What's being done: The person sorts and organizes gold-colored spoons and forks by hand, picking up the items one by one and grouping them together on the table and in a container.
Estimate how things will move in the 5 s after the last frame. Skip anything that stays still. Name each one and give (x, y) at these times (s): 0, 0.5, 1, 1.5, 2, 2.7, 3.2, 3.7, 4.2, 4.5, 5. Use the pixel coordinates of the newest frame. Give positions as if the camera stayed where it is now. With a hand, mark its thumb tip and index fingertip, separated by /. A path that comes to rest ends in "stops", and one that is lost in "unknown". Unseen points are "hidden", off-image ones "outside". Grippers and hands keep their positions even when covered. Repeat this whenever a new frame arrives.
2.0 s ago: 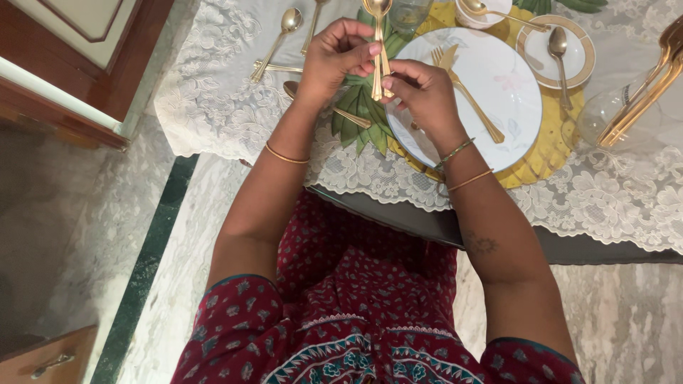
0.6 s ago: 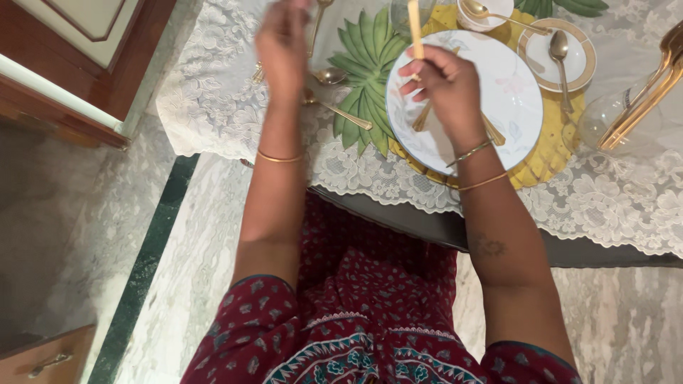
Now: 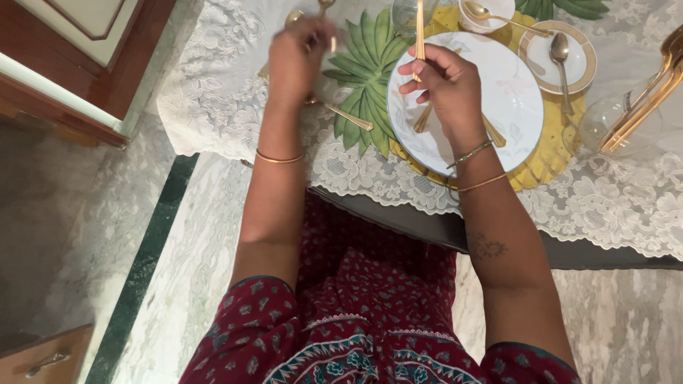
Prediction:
bunch of gold spoons: (420, 32) (374, 48) (390, 46) (397, 40) (400, 38) (389, 46) (363, 50) (363, 54) (377, 56) (388, 51) (405, 45)
small gold spoon: (318, 44) (346, 55) (329, 74) (329, 74) (329, 74) hidden hidden hidden hidden hidden (344, 65)
gold spoon: (331, 108) (331, 108) (331, 108) (327, 123) (237, 90) (359, 57) hidden hidden hidden hidden hidden
left hand: (325, 44)/(330, 39) (326, 21)/(313, 1) (331, 28)/(326, 12) (299, 105)/(292, 102) (199, 58)/(198, 53) (328, 2)/outside outside/(349, 2) (330, 0)/(340, 12) outside/(362, 18) (339, 1)/outside (341, 50)/(325, 51)
right hand: (417, 64)/(411, 50) (383, 90)/(376, 78) (391, 79)/(386, 65) (398, 72)/(393, 59) (399, 70)/(396, 55) (392, 77)/(387, 64) (381, 90)/(378, 72) (396, 70)/(387, 68) (393, 76)/(377, 80) (402, 71)/(390, 77) (415, 61)/(401, 67)

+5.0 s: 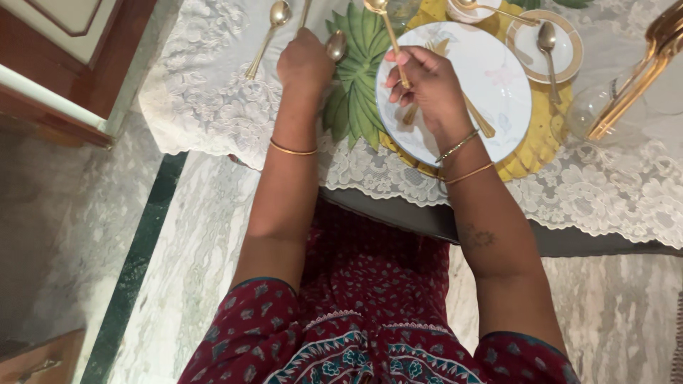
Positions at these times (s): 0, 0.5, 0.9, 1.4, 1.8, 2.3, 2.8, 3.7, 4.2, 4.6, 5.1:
bunch of gold spoons: (392, 37) (374, 40) (360, 46) (333, 49) (336, 49) (341, 52) (353, 51) (361, 61) (362, 60) (361, 58) (356, 59)
small gold spoon: (330, 60) (360, 52) hidden hidden hidden hidden hidden hidden hidden hidden hidden
dull gold spoon: (550, 59) (550, 59) (550, 59) (550, 59) (556, 50) (547, 51) (546, 31) hidden hidden hidden hidden
shiny gold spoon: (494, 10) hidden hidden hidden hidden hidden hidden hidden (548, 20) (424, 3) (391, 38)
left hand: (326, 44)/(310, 46) (331, 0)/outside (342, 8)/(356, 4) (307, 8)/(317, 4) (315, 7)/(327, 2) outside/(333, 8) outside/(343, 9) (349, 15)/(357, 14) (349, 14)/(360, 10) (354, 3)/(350, 15) (364, 9)/(350, 2)
right hand: (402, 54)/(388, 60) (385, 59)/(372, 66) (379, 73)/(369, 68) (551, 62)/(559, 50) (544, 75)/(553, 69) (543, 75)/(551, 67) (540, 34)/(543, 18) (500, 33)/(509, 2) (554, 17)/(544, 20) (476, 24)/(465, 20) (434, 49)/(431, 36)

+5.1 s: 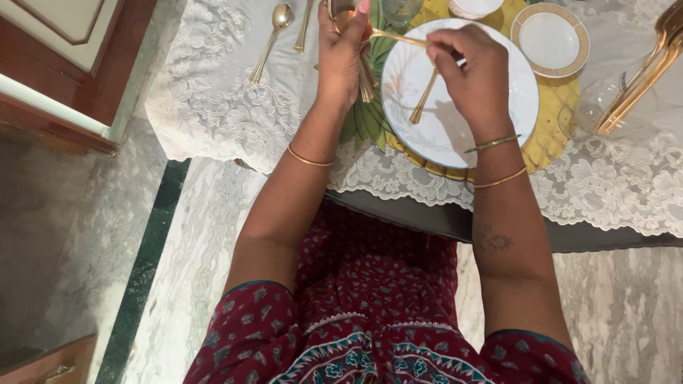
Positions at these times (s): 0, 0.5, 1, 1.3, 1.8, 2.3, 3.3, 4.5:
bunch of gold spoons: (357, 58) (360, 56) (380, 67) (378, 63) (379, 59) (367, 51) (361, 46) (400, 38)
shiny gold spoon: (393, 35) (420, 19) (431, 20) (424, 22) (446, 14) (402, 23) hidden hidden
left hand: (365, 6)/outside outside/(351, 8) (387, 35)/(382, 25) (331, 6)/(374, 12) (371, 32)/(375, 13) (350, 23)/(357, 12) (343, 9)/(347, 13) (384, 15)/outside
right hand: (437, 45)/(434, 32) (439, 40)/(438, 42) (441, 35)/(442, 37) (437, 41)/(436, 42) (450, 32)/(449, 31) (423, 47)/(421, 47) (375, 82)/(389, 52) (414, 61)/(400, 56)

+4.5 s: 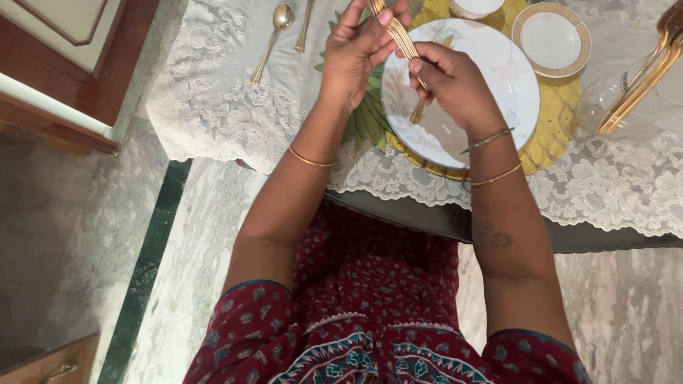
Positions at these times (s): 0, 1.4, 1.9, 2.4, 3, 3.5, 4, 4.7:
left hand: (384, 15)/outside (394, 24)/outside (402, 32)/(390, 3) (394, 32)/(386, 8) (390, 29)/(392, 16) (386, 27)/(386, 18) (388, 27)/(385, 19) (390, 22)/(404, 18)
right hand: (414, 61)/(400, 56) (411, 71)/(408, 54) (421, 52)/(409, 52) (414, 54)/(403, 49) (440, 41)/(434, 30) (431, 42)/(421, 39) (424, 46)/(418, 40) (476, 26)/(471, 21)

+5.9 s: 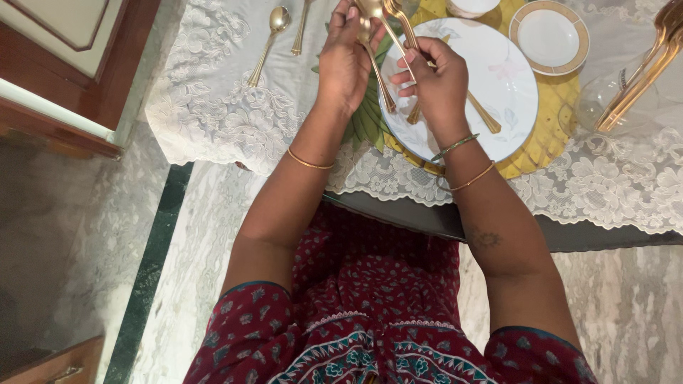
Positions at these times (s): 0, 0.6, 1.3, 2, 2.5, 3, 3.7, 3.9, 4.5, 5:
bunch of gold spoons: (384, 45) (370, 44) (374, 52) (375, 53) (343, 57) (343, 54) (345, 55) (351, 58) stops
left hand: (352, 13)/outside (326, 12)/(349, 1) (368, 25)/(372, 17) (356, 21)/(371, 6) (323, 22)/(335, 11) (324, 19)/(336, 8) (324, 20)/(336, 11) (301, 16)/(343, 16) (315, 18)/(337, 22) (297, 16)/(331, 22)
right hand: (412, 51)/(406, 44) (399, 62)/(394, 55) (398, 61)/(390, 59) (400, 62)/(392, 59) (427, 66)/(429, 62) (429, 85)/(427, 76) (438, 70)/(430, 65) (430, 55)/(426, 46) (438, 62)/(440, 52) (433, 95)/(438, 90)

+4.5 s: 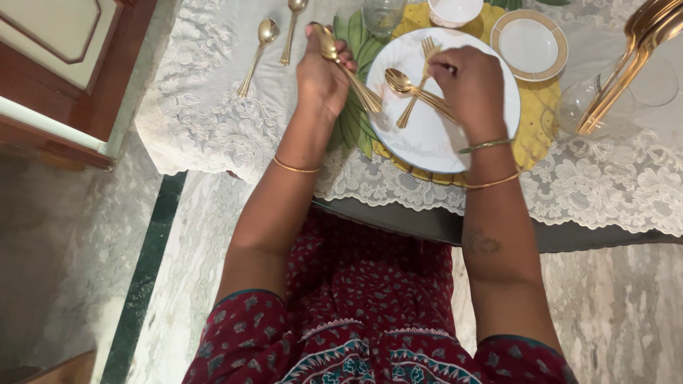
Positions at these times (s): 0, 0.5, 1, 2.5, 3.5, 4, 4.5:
bunch of gold spoons: (346, 69) (343, 66) (359, 71) (376, 41) (394, 58) (398, 56) (394, 45)
left hand: (308, 29)/(330, 32) (291, 27)/(324, 32) (305, 27)/(343, 33) (368, 31)/(363, 7) (398, 66)/(399, 18) (391, 65)/(392, 15) (381, 50)/(378, 10)
right hand: (430, 69)/(432, 60) (426, 102)/(431, 96) (415, 80)/(418, 73) (388, 76)/(393, 64) (384, 87)/(398, 83) (400, 73)/(400, 80) (422, 51)/(417, 37)

